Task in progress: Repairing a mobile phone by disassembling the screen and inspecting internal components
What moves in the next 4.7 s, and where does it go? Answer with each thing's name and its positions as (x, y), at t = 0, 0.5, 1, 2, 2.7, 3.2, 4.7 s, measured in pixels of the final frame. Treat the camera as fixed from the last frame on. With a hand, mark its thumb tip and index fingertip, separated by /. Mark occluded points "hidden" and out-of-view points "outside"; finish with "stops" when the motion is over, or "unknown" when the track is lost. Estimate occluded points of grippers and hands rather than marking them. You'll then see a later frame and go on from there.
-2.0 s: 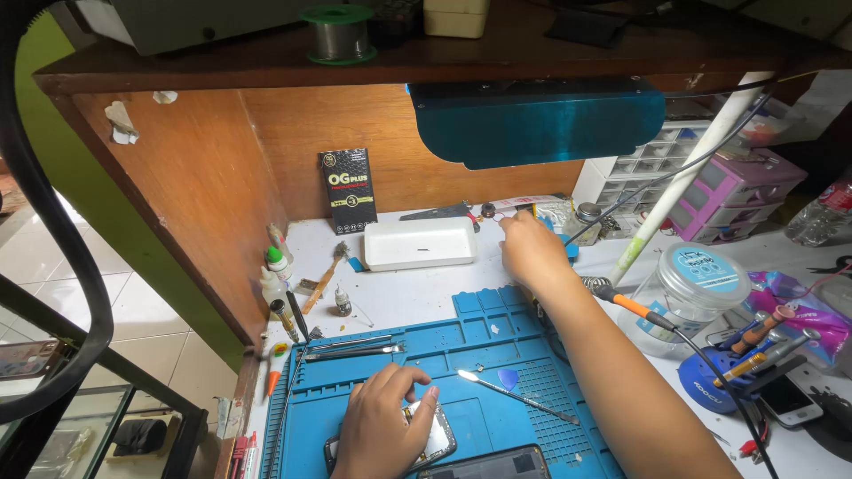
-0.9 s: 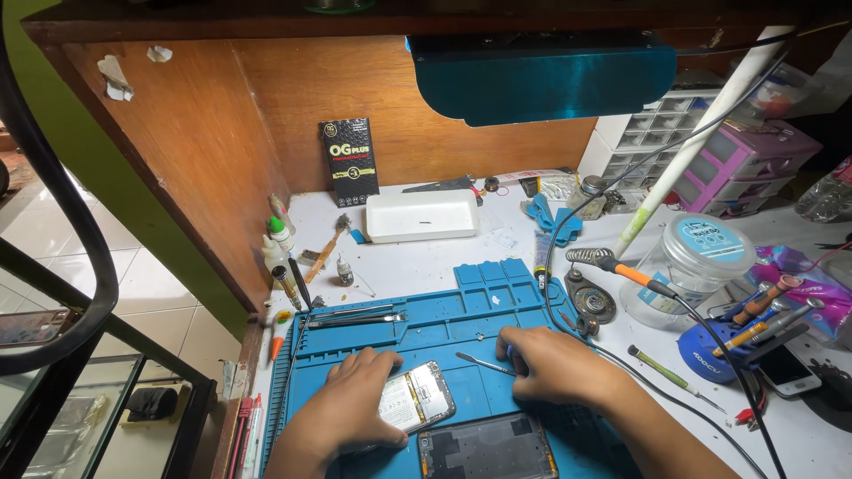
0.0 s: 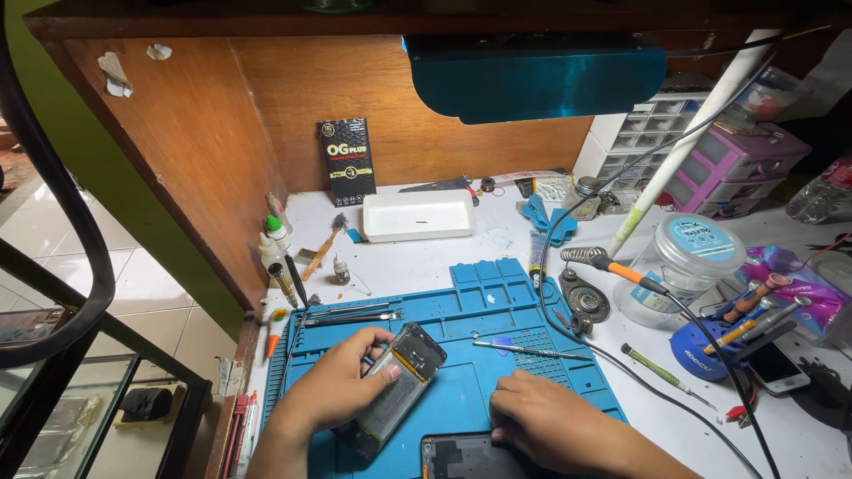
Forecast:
opened phone with exposed battery: (391, 390) (450, 413) (458, 439) stops
black phone back cover: (477, 459) (512, 278) (507, 301) (447, 327) (461, 332) (500, 374) (491, 394)
metal pry tool: (530, 350) (530, 350) hidden hidden (542, 354) (567, 354) (543, 353)
left hand: (395, 368)/(398, 343) (455, 408)/(421, 348) (421, 358)/(396, 347) (425, 344)/(415, 314) (439, 351)/(428, 322) (476, 381)/(470, 337) (481, 398)/(484, 358)
right hand: (493, 435)/(508, 428) (521, 292)/(501, 274) (522, 306)/(461, 325) (473, 360)/(472, 316) (575, 360)/(567, 337) (612, 378)/(589, 362) (522, 373)/(518, 393)

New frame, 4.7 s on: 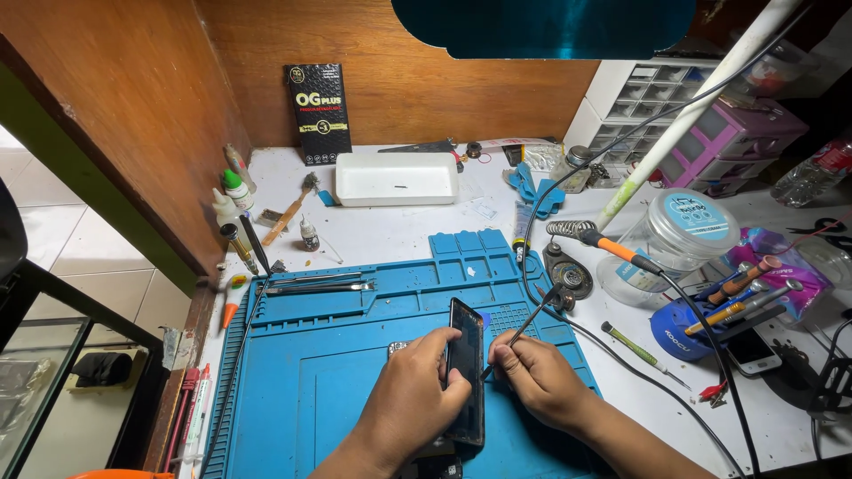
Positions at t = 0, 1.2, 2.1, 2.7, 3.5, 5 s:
black phone back cover: (466, 373) (468, 373) (466, 372) (473, 303) (536, 261) (479, 360)
metal pry tool: (522, 330) (519, 325) (510, 352) (624, 328) (647, 340) (552, 309)
left hand: (455, 375)/(460, 333) (455, 374)/(460, 332) (455, 374)/(459, 332) (460, 337)/(434, 273) (500, 294)/(516, 275) (469, 376)/(486, 347)
right hand: (500, 350)/(494, 370) (495, 353)/(491, 369) (490, 388)/(486, 394) (588, 332)/(567, 340) (593, 338)/(572, 338) (525, 317)/(516, 330)

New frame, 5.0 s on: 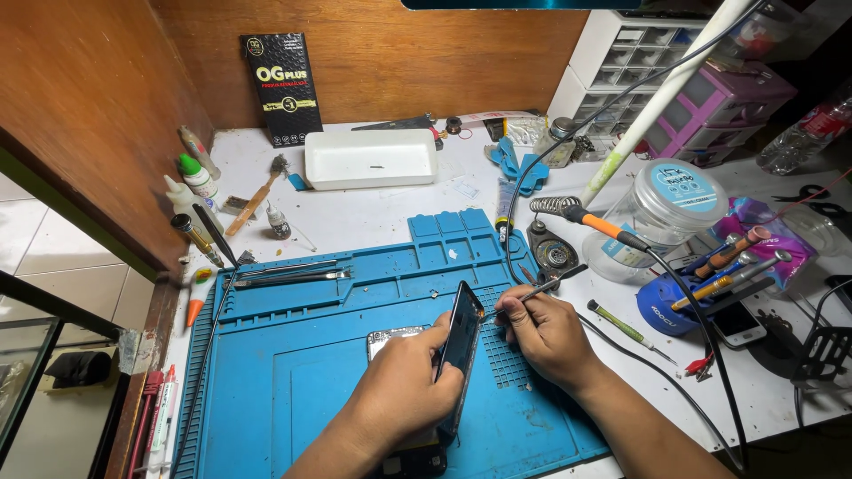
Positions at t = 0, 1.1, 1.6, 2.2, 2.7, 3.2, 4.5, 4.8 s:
black phone back cover: (459, 349) (457, 363) (454, 359) (457, 359) (461, 365) (462, 365) (438, 325) (409, 278)
metal pry tool: (535, 291) (501, 332) (553, 286) (518, 280) (502, 317) (497, 317) (540, 268) (509, 319)
left hand: (449, 367)/(467, 334) (436, 311)/(427, 288) (446, 335)/(446, 313) (445, 332)/(439, 325) (452, 338)/(449, 325) (453, 338)/(447, 328) (427, 302)/(418, 284) (399, 279)/(389, 273)
right hand: (508, 302)/(499, 315) (488, 347)/(507, 362) (553, 300)/(529, 310) (501, 290)/(483, 291) (487, 331)/(485, 329) (489, 332)/(495, 332) (535, 284)/(537, 312) (512, 321)/(521, 322)

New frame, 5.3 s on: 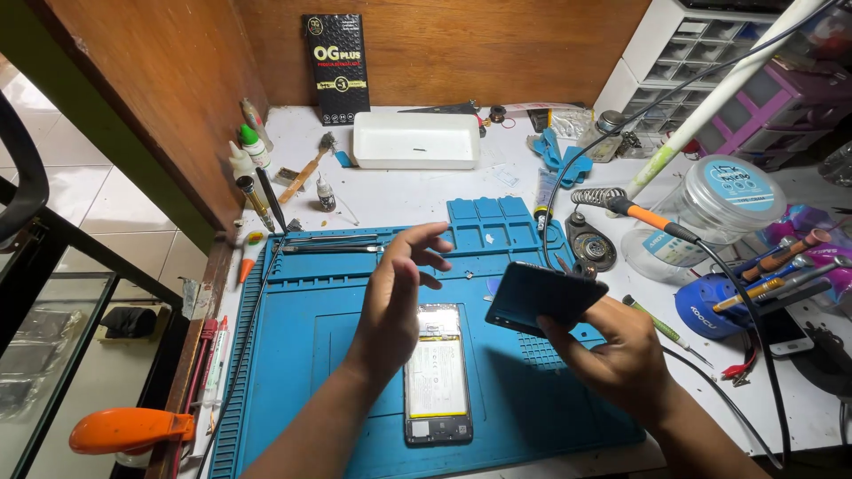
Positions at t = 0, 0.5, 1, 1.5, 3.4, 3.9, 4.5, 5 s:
black phone back cover: (543, 299) (544, 310) (547, 318) (461, 136) (424, 144) stops
left hand: (400, 268)/(449, 232) (377, 251)/(432, 237) (386, 254)/(439, 242) (486, 334)/(474, 349) (351, 277)/(411, 248) (360, 279)/(420, 249) (484, 317)/(477, 308) (439, 447)/(429, 314)
right hand: (550, 326)/(562, 328) (538, 342)/(575, 359) (540, 344)/(577, 366) (504, 168)/(502, 163) (655, 272)/(651, 286) unknown

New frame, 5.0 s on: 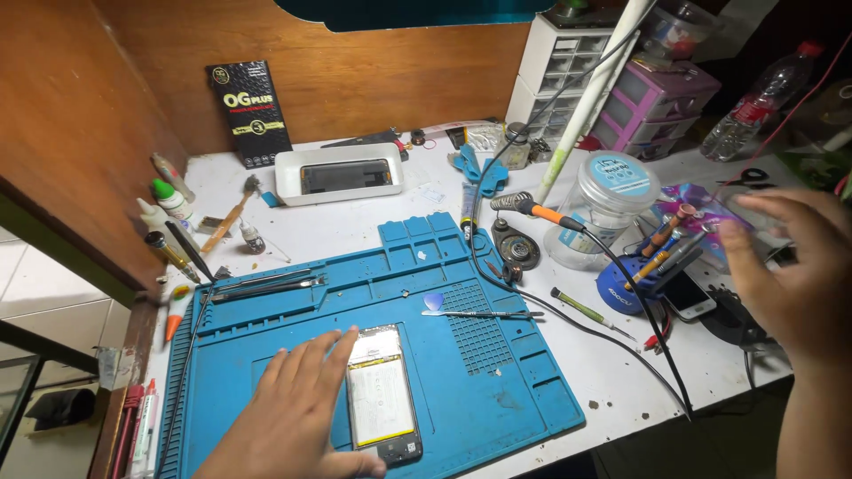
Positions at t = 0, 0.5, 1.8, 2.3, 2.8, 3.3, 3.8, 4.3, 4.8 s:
metal pry tool: (482, 314) (474, 310) (455, 322) (469, 327) stops
left hand: (387, 464)/(361, 334) outside/(344, 331) (351, 400)/(340, 337) (344, 384)/(332, 334) (338, 381)/(330, 336) (362, 430)/(344, 339) (365, 451)/(346, 338) (368, 421)/(348, 334) (369, 430)/(348, 333)
right hand: (725, 233)/(735, 214) (516, 355)/(490, 320) (489, 340)/(474, 327) (688, 227)/(749, 184) (650, 260)/(721, 207) (641, 292)/(695, 235) (689, 291)/(718, 242) (677, 292)/(698, 247) (659, 302)/(697, 255)

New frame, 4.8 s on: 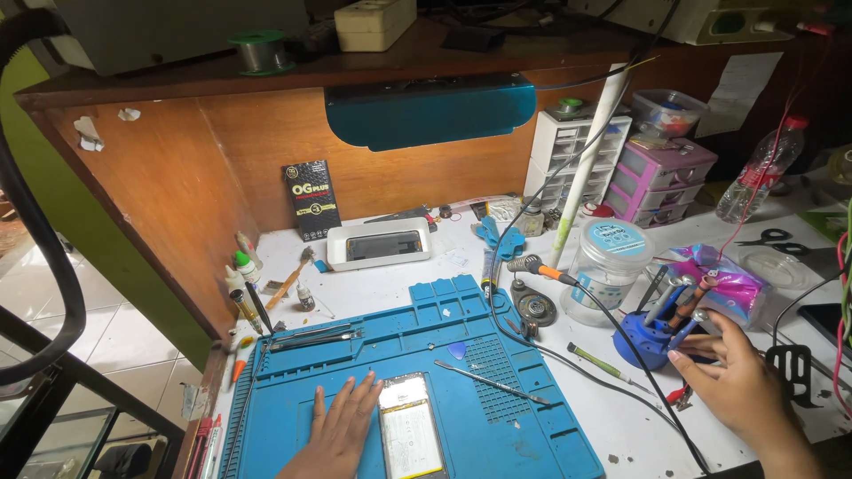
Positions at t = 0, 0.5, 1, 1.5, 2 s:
black phone back cover: (383, 245) (383, 245) (383, 245) (386, 172) (403, 246)
white plastic tray: (378, 243) (378, 243) (379, 241) (376, 175) (396, 248)
left hand: (400, 478)/(383, 385) (391, 358)/(387, 324) (362, 256)/(373, 254) (367, 188)/(359, 192) (384, 262)/(386, 265)
right hand: (674, 358)/(707, 313) (697, 354)/(712, 318) (754, 419)/(736, 420) (764, 420)/(761, 402) (780, 419)/(746, 400)

